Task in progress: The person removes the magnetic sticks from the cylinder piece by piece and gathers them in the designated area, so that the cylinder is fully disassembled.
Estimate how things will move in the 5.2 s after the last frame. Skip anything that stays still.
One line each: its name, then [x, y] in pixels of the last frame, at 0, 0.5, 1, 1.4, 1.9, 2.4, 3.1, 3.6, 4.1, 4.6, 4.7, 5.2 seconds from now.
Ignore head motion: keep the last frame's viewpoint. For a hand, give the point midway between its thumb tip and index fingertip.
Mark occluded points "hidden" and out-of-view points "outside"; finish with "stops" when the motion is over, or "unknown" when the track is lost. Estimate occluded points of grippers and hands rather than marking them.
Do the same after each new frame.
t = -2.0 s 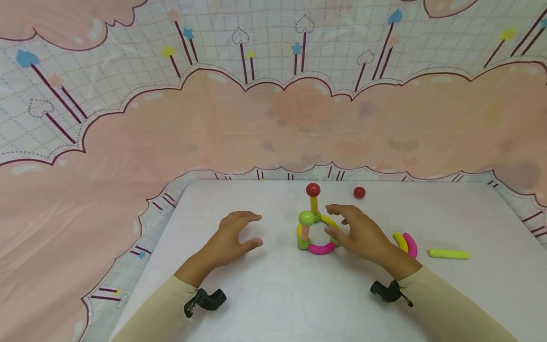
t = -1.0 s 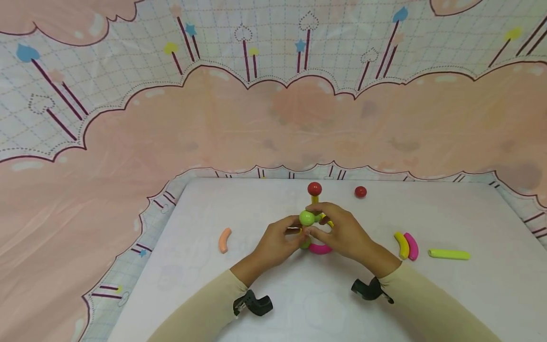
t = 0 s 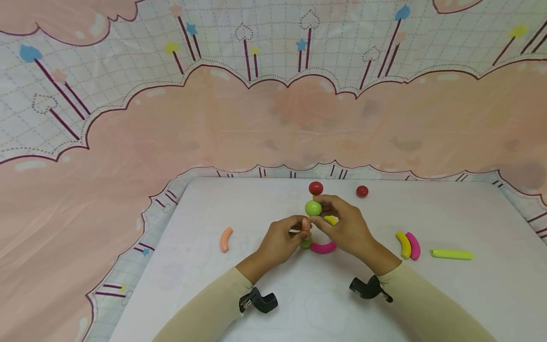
green ball: [314, 208] [334, 197] [357, 187] [369, 185] [378, 184] [377, 191] stops
left hand: [305, 228] [306, 228] [306, 229] [305, 229] [306, 229] [306, 229] [305, 229] [301, 221] [293, 202] [301, 199] [304, 199] [311, 198]
right hand: [306, 213] [328, 200] [350, 189] [363, 185] [372, 185] [371, 191] [370, 192] [370, 181] [342, 184] [314, 191] stops

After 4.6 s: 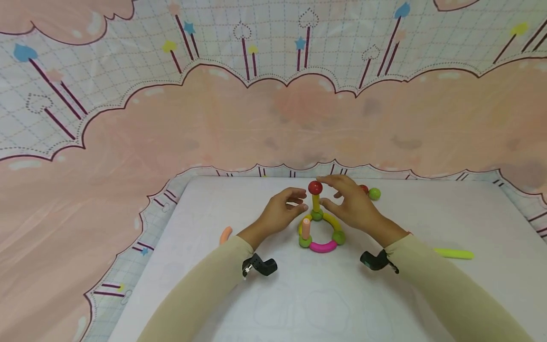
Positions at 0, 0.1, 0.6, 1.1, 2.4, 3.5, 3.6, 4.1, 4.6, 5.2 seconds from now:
red ball: [315, 188] [315, 188] [318, 188] [319, 188] [341, 181] [350, 185] stops
left hand: [301, 199] [303, 199] [310, 198] [315, 199] [316, 201] [316, 201] [316, 201] [316, 200] [315, 199] [301, 202]
right hand: [313, 191] [310, 191] [311, 191] [313, 190] [334, 182] [344, 185] [345, 186] [344, 186] [335, 185] [325, 198]

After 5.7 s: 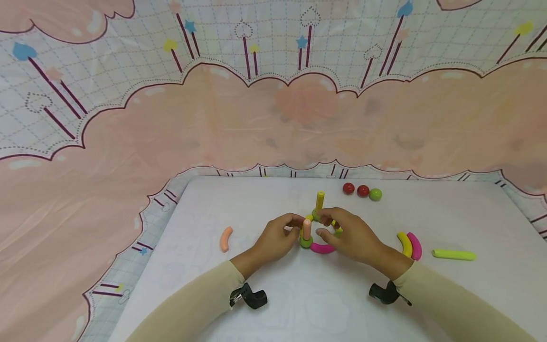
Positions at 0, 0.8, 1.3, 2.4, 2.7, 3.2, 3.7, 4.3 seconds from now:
straight peach stick: [307, 229] [305, 227] [309, 224] [331, 225] [335, 228] [353, 227] [371, 228] [398, 228]
left hand: [297, 224] [303, 238] stops
right hand: [312, 225] [298, 228] [303, 223] [338, 228] [343, 229] [359, 228] [379, 227] [406, 228]

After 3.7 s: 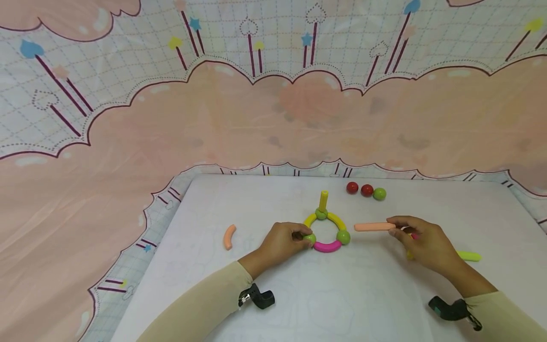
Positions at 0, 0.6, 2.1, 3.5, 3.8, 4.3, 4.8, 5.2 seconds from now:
straight peach stick: [375, 227] [403, 227] [457, 242] stops
left hand: [306, 239] [306, 239] [306, 239] [306, 239] [305, 236] [302, 223] [307, 217] [309, 215]
right hand: [383, 226] [411, 227] [466, 238] [454, 232] [431, 222] [397, 213] [374, 208] [356, 204]

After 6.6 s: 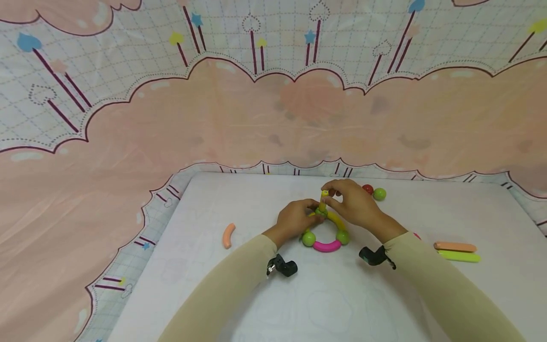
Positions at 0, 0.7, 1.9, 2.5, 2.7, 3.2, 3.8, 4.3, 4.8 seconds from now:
straight yellow stick: [323, 200] [328, 201] [345, 197] [360, 200] [362, 201] [373, 206] [397, 212] [414, 218] [432, 223]
right hand: [317, 198] [323, 196] [343, 191] [367, 201] [369, 204] [379, 208] [403, 215] [420, 220] [439, 225]

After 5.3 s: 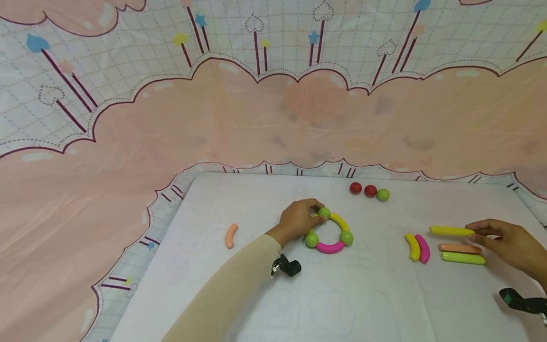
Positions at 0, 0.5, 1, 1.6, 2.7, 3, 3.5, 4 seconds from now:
straight yellow stick: [452, 232] [459, 239] [458, 241] hidden [459, 241] stops
left hand: [319, 213] [319, 213] [319, 213] [318, 213] [312, 213] [309, 218] [307, 235] [308, 238]
right hand: [462, 233] [468, 237] [465, 235] [404, 216] [336, 223] [325, 227] [313, 229] [310, 228]

